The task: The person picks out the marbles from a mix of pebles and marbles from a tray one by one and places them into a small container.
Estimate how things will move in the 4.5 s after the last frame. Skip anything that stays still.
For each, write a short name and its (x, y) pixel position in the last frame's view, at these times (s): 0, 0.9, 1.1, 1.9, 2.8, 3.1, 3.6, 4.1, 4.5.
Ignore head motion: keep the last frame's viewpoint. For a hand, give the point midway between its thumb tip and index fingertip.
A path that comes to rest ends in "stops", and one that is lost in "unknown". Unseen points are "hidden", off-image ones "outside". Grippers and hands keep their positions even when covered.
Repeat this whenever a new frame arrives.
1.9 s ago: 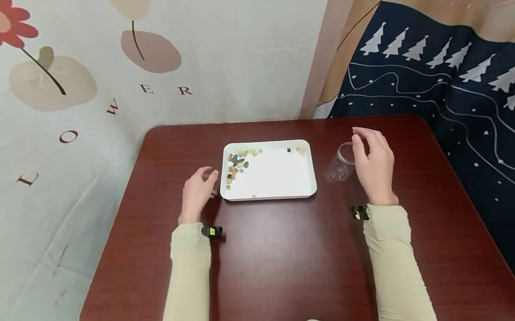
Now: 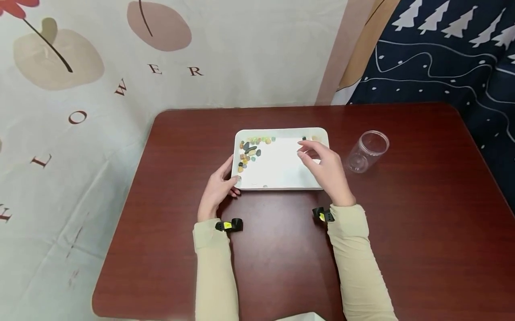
green glass marble: (240, 174) (240, 174) (240, 174) (240, 174) (240, 174) (236, 179) (238, 177) (240, 175) (253, 170)
right hand: (292, 148) (265, 171) (263, 174) (246, 177) (229, 179) (228, 183) (229, 186) (234, 177) (244, 170)

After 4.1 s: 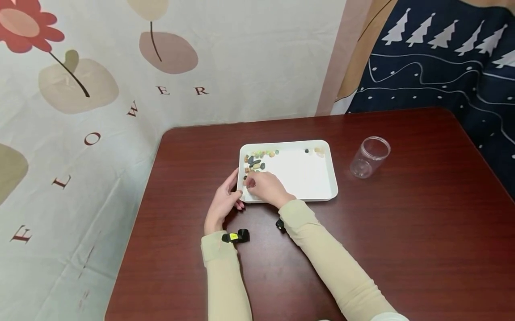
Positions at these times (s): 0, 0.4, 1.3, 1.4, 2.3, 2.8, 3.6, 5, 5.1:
green glass marble: (247, 185) (259, 179) (283, 167) (288, 165) (332, 147) (359, 140) (390, 140) (379, 144) (378, 143)
right hand: (241, 187) (252, 179) (277, 168) (282, 165) (325, 147) (354, 139) (388, 137) (374, 144) (373, 144)

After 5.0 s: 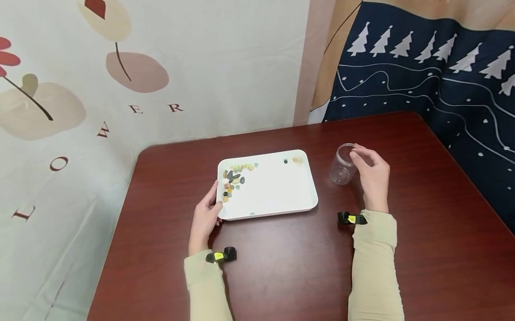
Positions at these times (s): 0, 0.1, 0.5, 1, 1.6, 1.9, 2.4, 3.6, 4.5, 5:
right hand: (347, 150) (346, 151) (348, 152) (348, 151) (349, 146) (363, 142) (354, 140) (282, 149) (252, 159) (249, 165)

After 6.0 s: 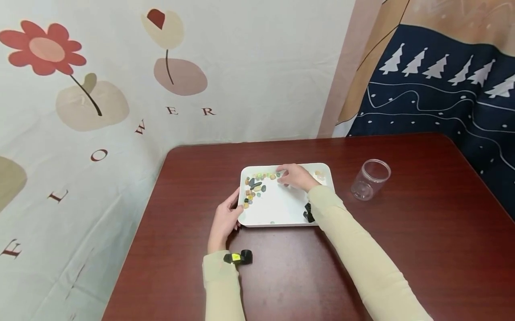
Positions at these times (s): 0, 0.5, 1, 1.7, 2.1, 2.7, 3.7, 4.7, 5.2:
green glass marble: (278, 175) (278, 175) (280, 174) (281, 176) (286, 176) (290, 176) (311, 175) (330, 169) (346, 164)
right hand: (269, 176) (269, 177) (273, 178) (274, 181) (278, 179) (283, 178) (302, 175) (323, 170) (341, 163)

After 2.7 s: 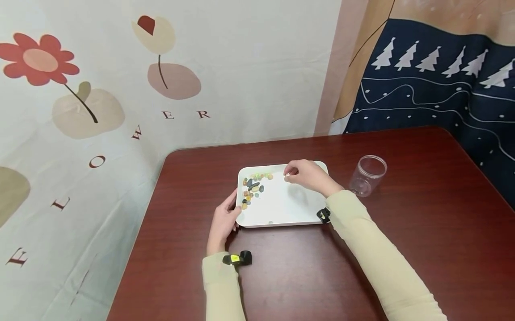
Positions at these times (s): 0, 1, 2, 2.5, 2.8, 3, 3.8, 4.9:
green glass marble: (286, 176) (305, 174) (324, 167) (340, 161) (359, 157) (367, 156) (379, 156) (373, 161)
right hand: (278, 178) (297, 174) (317, 168) (335, 161) (354, 157) (363, 155) (373, 155) (367, 162)

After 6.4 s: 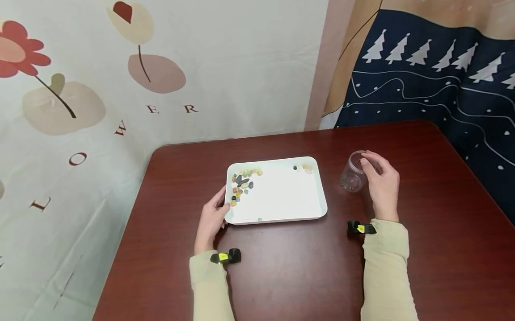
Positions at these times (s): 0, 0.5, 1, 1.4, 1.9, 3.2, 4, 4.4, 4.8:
right hand: (358, 157) (371, 151) (369, 150) (353, 151) (325, 155) (277, 163) (252, 169) (247, 171) (245, 171)

